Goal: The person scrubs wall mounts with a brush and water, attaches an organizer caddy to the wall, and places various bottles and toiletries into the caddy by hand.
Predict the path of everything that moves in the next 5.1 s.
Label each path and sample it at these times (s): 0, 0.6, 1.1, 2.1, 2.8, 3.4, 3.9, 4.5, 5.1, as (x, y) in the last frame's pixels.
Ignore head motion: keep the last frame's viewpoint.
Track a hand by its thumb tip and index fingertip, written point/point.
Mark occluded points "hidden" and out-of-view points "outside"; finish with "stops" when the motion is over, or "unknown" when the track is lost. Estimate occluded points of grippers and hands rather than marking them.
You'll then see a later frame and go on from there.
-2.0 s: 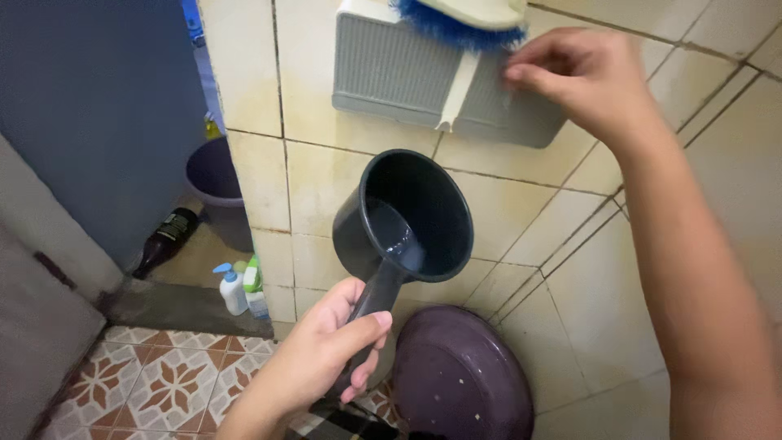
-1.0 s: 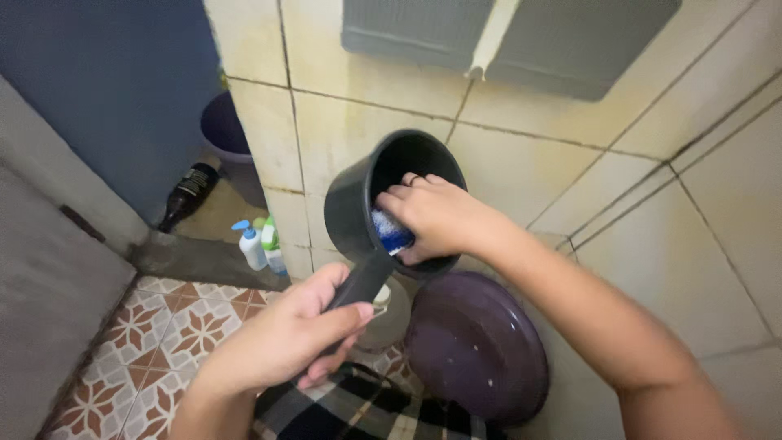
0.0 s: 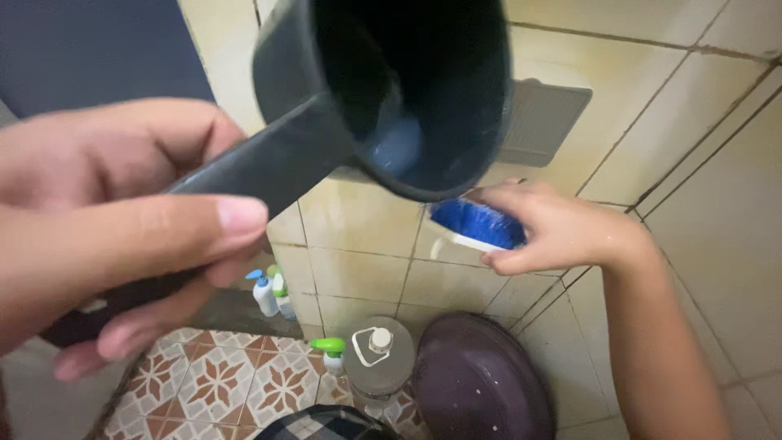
black plastic water dipper: (381, 92) (416, 185) (391, 303) outside outside outside outside outside outside
blue and white scrub brush: (475, 227) (490, 256) (522, 306) outside outside outside outside outside outside
left hand: (223, 211)/(200, 225) (319, 209)/(280, 289) (329, 341)/(309, 398) outside outside outside outside outside outside
right hand: (489, 262)/(463, 205) (497, 287)/(498, 255) (540, 340)/(510, 291) outside outside outside outside outside outside

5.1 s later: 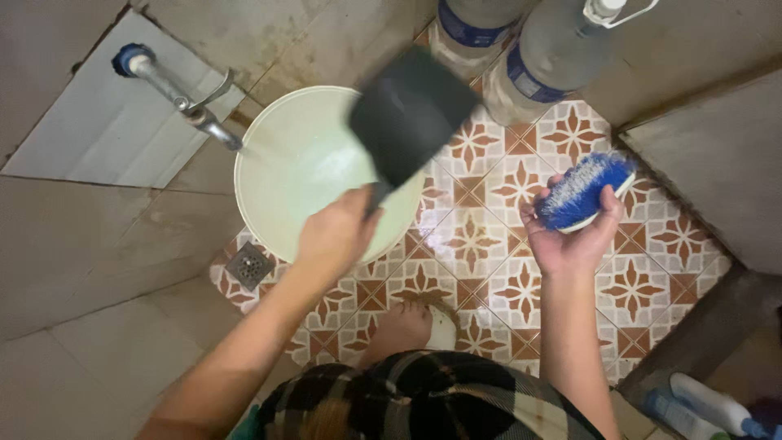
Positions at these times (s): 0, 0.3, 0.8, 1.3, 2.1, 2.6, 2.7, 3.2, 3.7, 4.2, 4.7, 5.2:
black plastic water dipper: (409, 119) (309, 174) (358, 175) (409, 186) (752, 274) (695, 314) (710, 320) outside outside outside outside outside
blue and white scrub brush: (584, 192) (559, 191) (552, 193) (693, 184) outside (638, 344) (661, 348) (644, 353) (644, 353) (644, 353) (644, 353) hidden
left hand: (374, 221)/(373, 191) (319, 219)/(303, 215) (358, 209)/(342, 220) (379, 274)/(361, 285) (675, 294)/(646, 289) (644, 315)/(615, 306) (660, 319)/(629, 306) outside outside outside outside outside
right hand: (609, 190)/(576, 177) (581, 187)/(549, 177) (569, 184)/(541, 175) (671, 163)/(640, 164) (780, 352)/(743, 330) (621, 341)/(613, 328) (641, 340)/(633, 327) (736, 355)/(736, 337) outside outside outside unknown

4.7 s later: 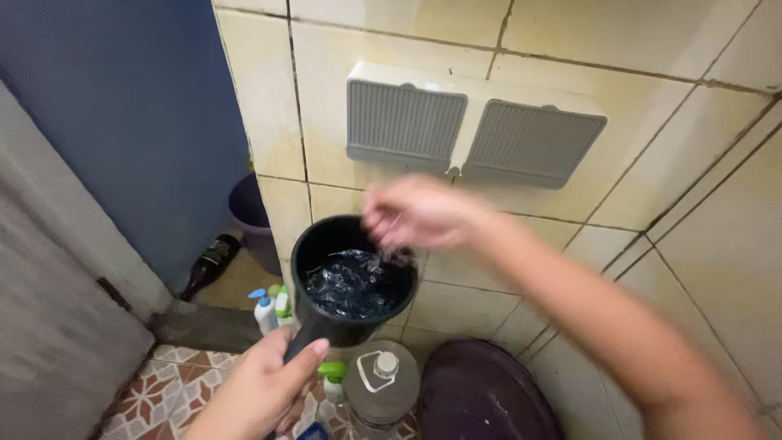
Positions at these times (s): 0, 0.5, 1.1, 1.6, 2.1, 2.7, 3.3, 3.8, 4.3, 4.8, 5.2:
black plastic water dipper: (352, 281) (388, 279) (391, 282) (403, 273) (398, 275) (395, 273) (401, 270) (382, 271) (383, 252) (356, 245) (348, 246)
left hand: (325, 346)/(317, 353) (355, 343)/(354, 352) (369, 356)/(350, 353) (374, 340)/(368, 343) (365, 339)/(357, 358) (359, 338)/(345, 361) (364, 332)/(356, 354) (363, 341)/(345, 333) (347, 323)/(345, 329) (321, 313)/(322, 328) (315, 310)/(310, 331)
right hand: (369, 200)/(375, 215) (471, 171)/(453, 132) (383, 288)/(381, 282) (510, 172)/(499, 134) (530, 213)/(540, 167) (561, 220)/(556, 175) (490, 199)/(466, 156) (407, 268)/(393, 264) (399, 158)/(397, 182) (453, 179)/(419, 141) (532, 186)/(562, 138)

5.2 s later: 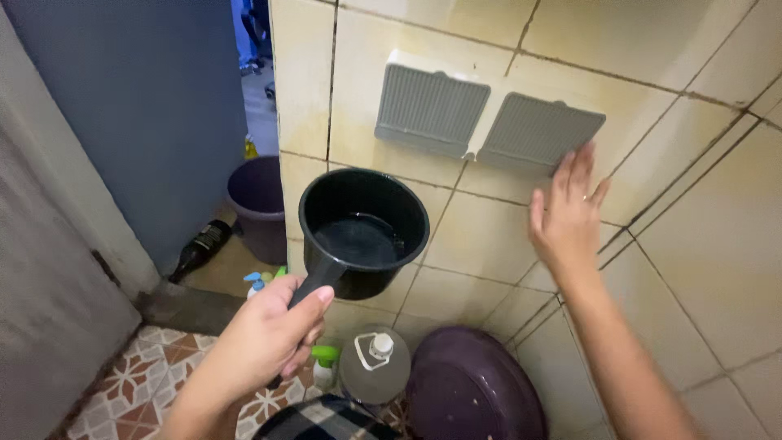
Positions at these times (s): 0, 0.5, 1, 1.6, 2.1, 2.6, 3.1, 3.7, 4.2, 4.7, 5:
black plastic water dipper: (362, 235) (330, 275) (129, 319) outside outside outside outside outside outside outside outside
left hand: (327, 292)/(321, 312) (292, 326)/(287, 346) (106, 384)/(129, 403) outside outside outside outside outside outside outside outside
right hand: (531, 194)/(561, 151) (402, 283)/(397, 269) (133, 347)/(103, 385) outside outside outside outside outside outside outside outside

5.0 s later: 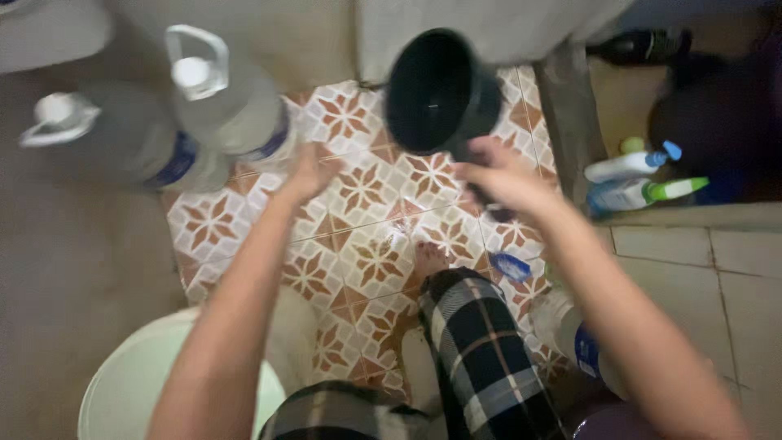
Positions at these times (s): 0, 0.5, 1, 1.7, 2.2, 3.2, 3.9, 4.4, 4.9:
black plastic water dipper: (442, 95) (509, 196) (552, 281) (520, 319) (502, 296) (514, 308) (613, 306) (709, 280) outside
blue and white scrub brush: (511, 265) (511, 265) (511, 265) (511, 265) (544, 267) (557, 285) outside outside outside
left hand: (344, 158)/(325, 146) (440, 210)/(436, 184) (479, 244)/(487, 224) (506, 253)/(504, 249) (495, 260)/(491, 256) (494, 265)/(485, 261) (577, 251)/(595, 215) (670, 197)/(673, 158) outside
right hand: (456, 172)/(464, 156) (492, 229)/(487, 231) (534, 292)/(528, 300) (506, 338)/(500, 336) (486, 320)/(482, 320) (493, 337)/(484, 340) (571, 309)/(569, 313) (674, 323)/(657, 320) outside

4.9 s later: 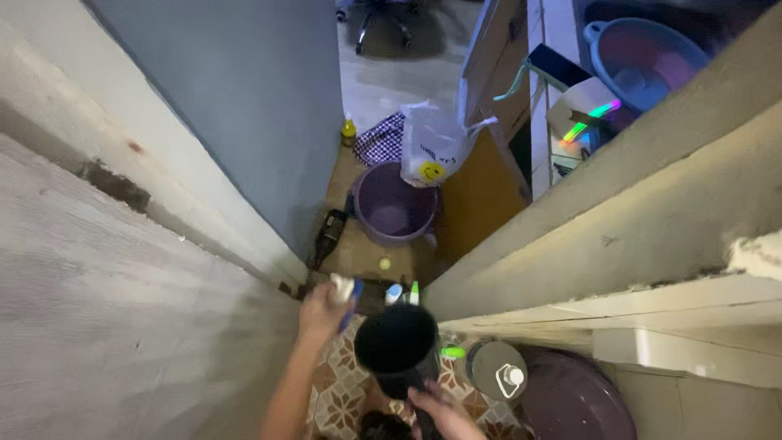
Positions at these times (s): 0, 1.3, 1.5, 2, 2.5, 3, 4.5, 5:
black plastic water dipper: (398, 348) (433, 199) (432, 199) (446, 200) (450, 203) (455, 209) outside outside
blue and white scrub brush: (346, 295) (528, 145) (545, 166) (556, 191) (566, 196) (572, 184) hidden hidden
left hand: (353, 303)/(333, 289) (517, 183)/(524, 166) (531, 200)/(538, 181) (544, 209)/(549, 198) (560, 202)/(565, 194) (534, 180)/(541, 162) outside outside
right hand: (412, 392)/(409, 391) (427, 222)/(412, 226) (428, 219)/(412, 219) (437, 219)/(420, 216) (442, 222)/(425, 219) (447, 231)/(429, 226) outside outside

